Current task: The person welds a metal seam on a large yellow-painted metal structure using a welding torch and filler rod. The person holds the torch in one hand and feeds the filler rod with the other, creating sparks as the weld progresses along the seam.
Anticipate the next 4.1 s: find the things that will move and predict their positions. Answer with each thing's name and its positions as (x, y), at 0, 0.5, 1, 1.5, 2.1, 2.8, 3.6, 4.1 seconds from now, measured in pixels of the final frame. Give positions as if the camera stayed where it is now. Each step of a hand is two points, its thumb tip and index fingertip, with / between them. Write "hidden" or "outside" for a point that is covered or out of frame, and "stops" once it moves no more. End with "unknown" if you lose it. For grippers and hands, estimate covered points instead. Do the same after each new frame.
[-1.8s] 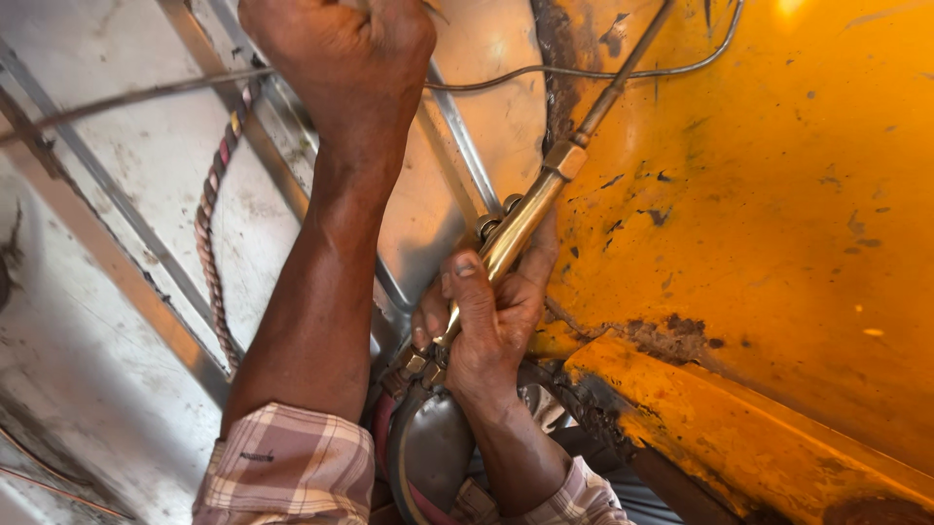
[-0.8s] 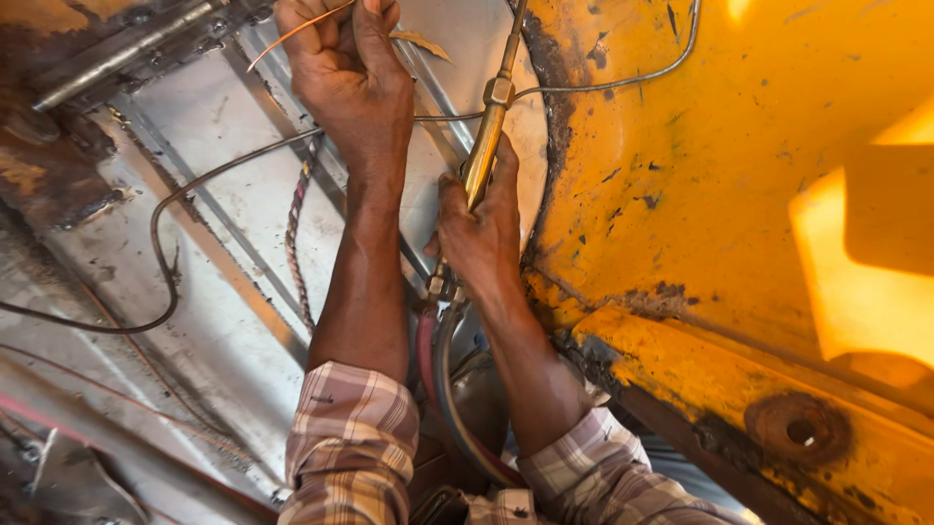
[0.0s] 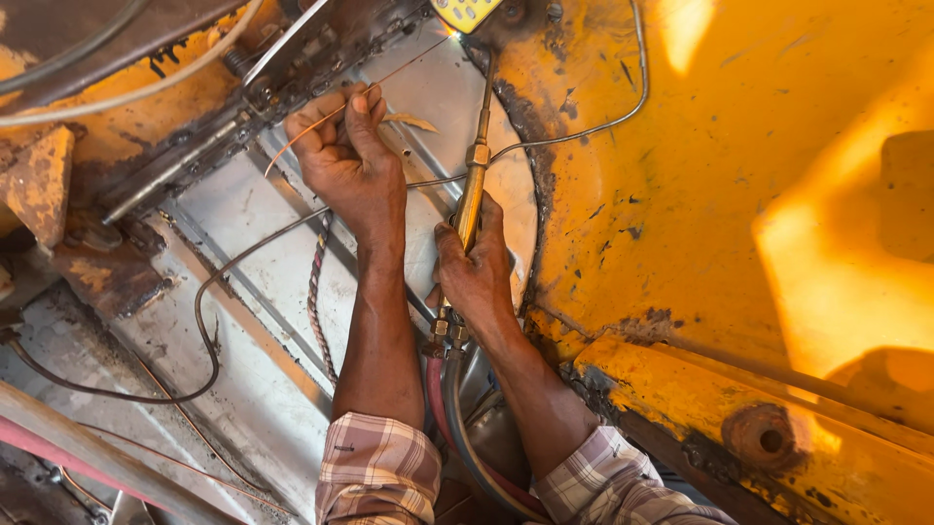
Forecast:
thin copper filler rod: (352, 101) (358, 97) (363, 99) (366, 97) (366, 99) (377, 95) stops
left hand: (360, 99)/(347, 98) (364, 101)/(351, 100) (369, 103)/(357, 100) (371, 101)/(360, 99) (373, 102)/(362, 99) (380, 101)/(369, 100) (383, 101)/(371, 100) (385, 103)/(378, 99)

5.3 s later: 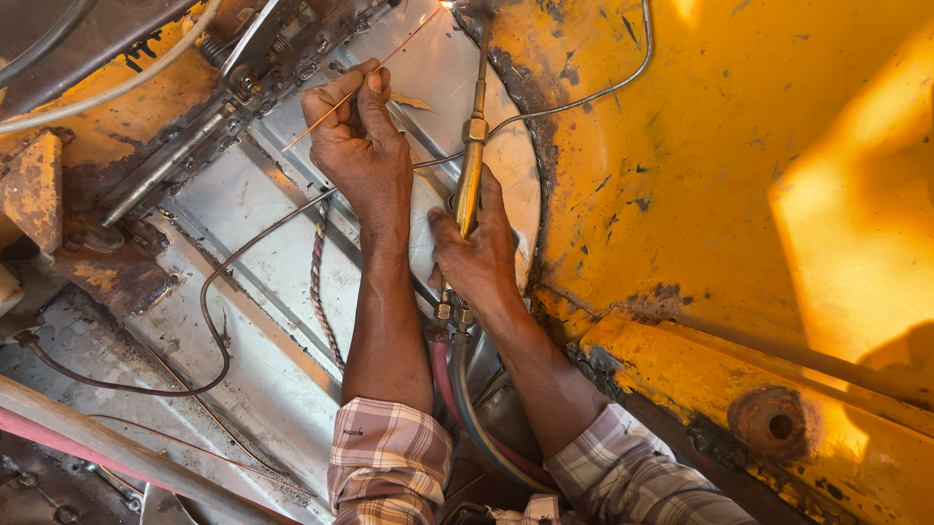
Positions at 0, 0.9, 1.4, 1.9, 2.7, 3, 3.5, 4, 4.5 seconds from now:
left hand: (373, 80)/(366, 77) (370, 70)/(357, 69) (359, 76)/(348, 70) (363, 78)/(353, 70) stops
right hand: (434, 213)/(472, 161) (499, 199)/(479, 170) (472, 187)/(473, 156) stops

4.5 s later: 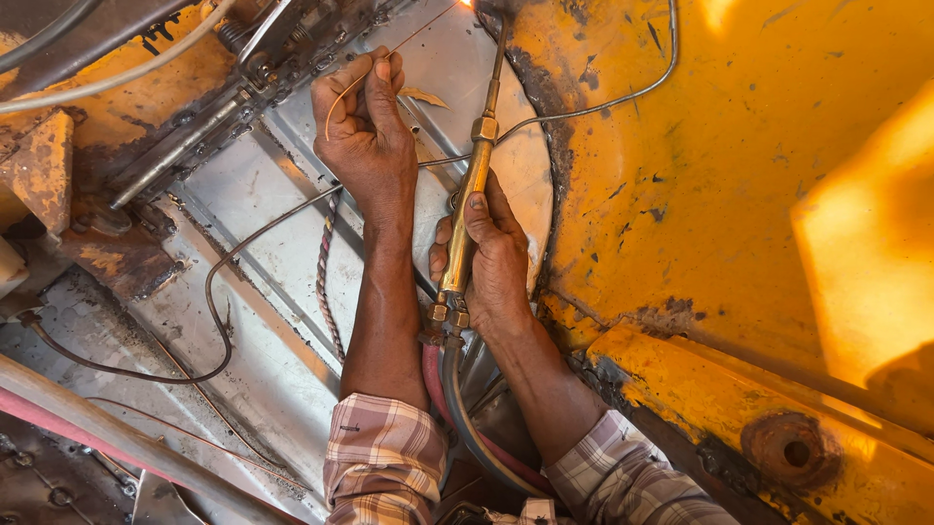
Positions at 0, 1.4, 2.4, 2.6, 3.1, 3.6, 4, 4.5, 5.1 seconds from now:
brass welding torch with hoses: (477, 169) (475, 163) (477, 167) (476, 165) (479, 167) (511, 179) (520, 183) (531, 185) (536, 189)
thin copper filler rod: (385, 57) (396, 60) (402, 65) (403, 59) (403, 59) (373, 75) (372, 89) stops
left hand: (382, 71)/(373, 61) (394, 71)/(392, 71) (402, 76)/(398, 74) (402, 74)/(399, 74) (404, 72)/(399, 70) (387, 68)/(358, 58) (474, 153)/(465, 171) (518, 179)/(518, 205) (520, 187)/(529, 191)
right hand: (476, 195)/(466, 168) (472, 189)/(470, 158) (472, 192)/(470, 159) (472, 191)/(471, 160) (466, 195)/(486, 161) (483, 201)/(499, 187) (489, 219)/(493, 216) (532, 209)/(506, 215) (532, 209)/(506, 216)

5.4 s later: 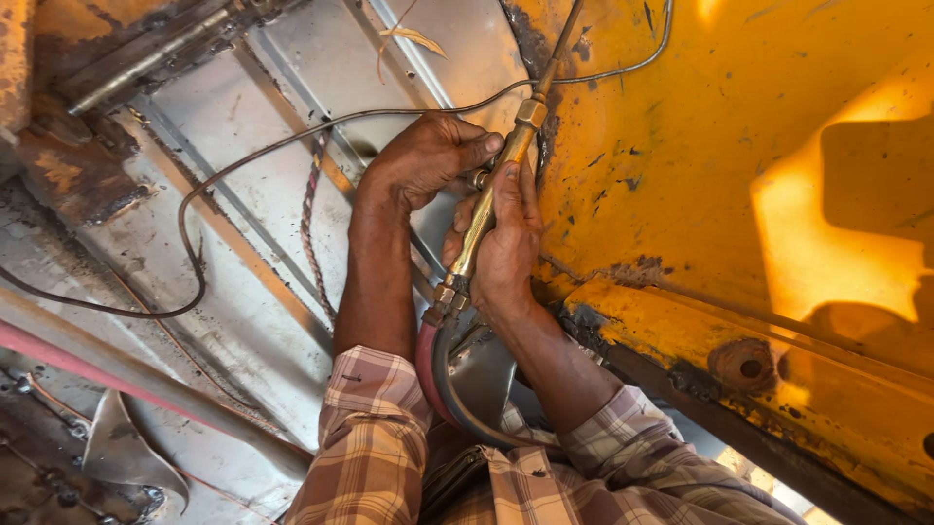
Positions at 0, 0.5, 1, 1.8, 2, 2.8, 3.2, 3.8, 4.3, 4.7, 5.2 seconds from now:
brass welding torch with hoses: (517, 146) (510, 161) (525, 188) (522, 191) (525, 191) (475, 159) (472, 142) (479, 173) (515, 184) (503, 177) (495, 137)
thin copper filler rod: (394, 26) (394, 26) (394, 26) (394, 26) (394, 26) outside (328, 16) hidden hidden hidden (379, 98)
left hand: (497, 143)/(504, 152) (495, 153)/(503, 177) (508, 172)/(517, 194) (502, 179)/(516, 195) (506, 181)/(520, 197) (351, 39)/(334, 20) (353, 37)/(340, 28) (410, 151)/(375, 145) (455, 274)/(452, 313) (429, 254)/(443, 311) (417, 240)/(390, 189)
right hand: (513, 167)/(488, 171) (524, 187)/(490, 202) (540, 213)/(505, 227) (535, 214)/(503, 227) (533, 214)/(503, 225) (442, 184)/(458, 195) (442, 158)/(461, 158) (454, 195)/(455, 171) (487, 189)/(508, 158) (501, 199)/(533, 145) (482, 171)/(509, 134)

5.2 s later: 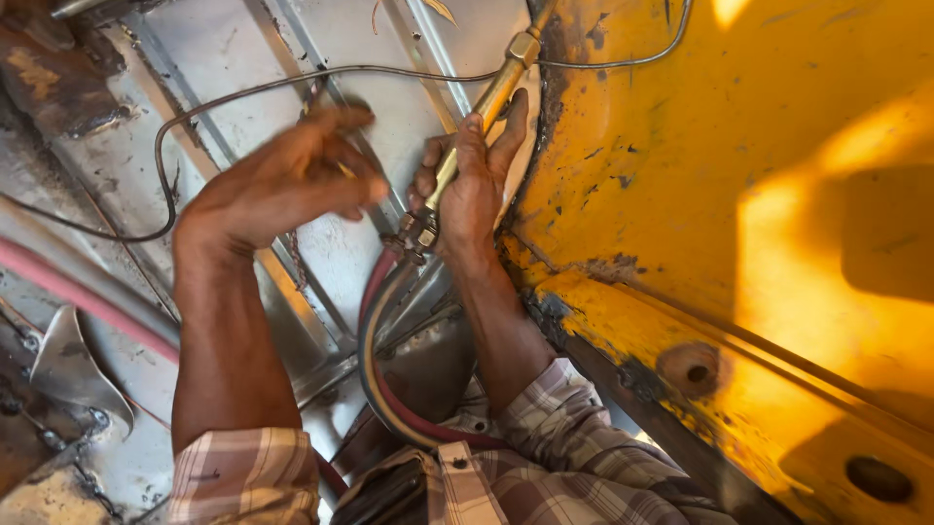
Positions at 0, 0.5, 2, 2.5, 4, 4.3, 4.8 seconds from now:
brass welding torch with hoses: (499, 90) (480, 76) (475, 80) (471, 77) stops
thin copper filler rod: (375, 15) outside outside outside outside stops
left hand: (390, 187)/(373, 128) outside outside outside outside stops
right hand: (477, 125)/(516, 93) (458, 105)/(483, 81) (464, 111)/(480, 83) (459, 107)/(476, 79) (451, 106)/(469, 76) stops

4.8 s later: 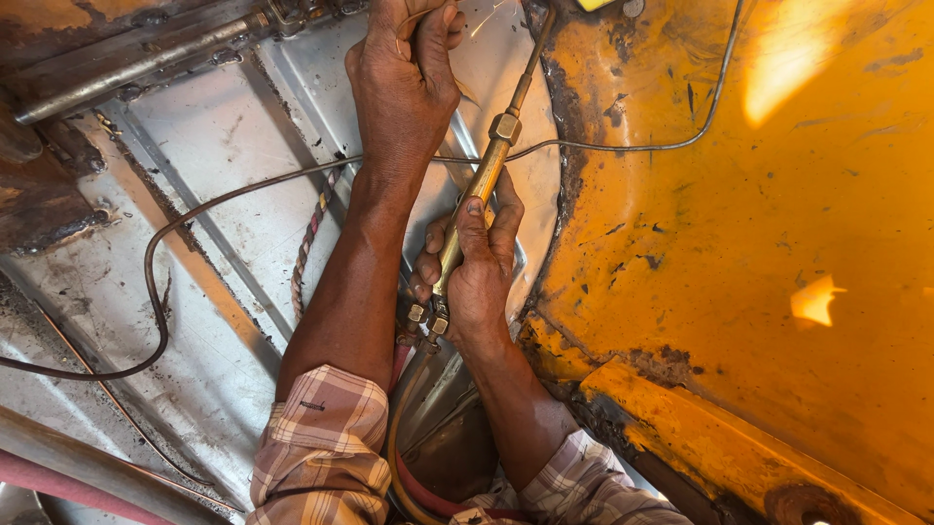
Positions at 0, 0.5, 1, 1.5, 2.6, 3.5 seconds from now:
thin copper filler rod: (417, 15) (417, 14) (418, 14) (422, 10) outside outside

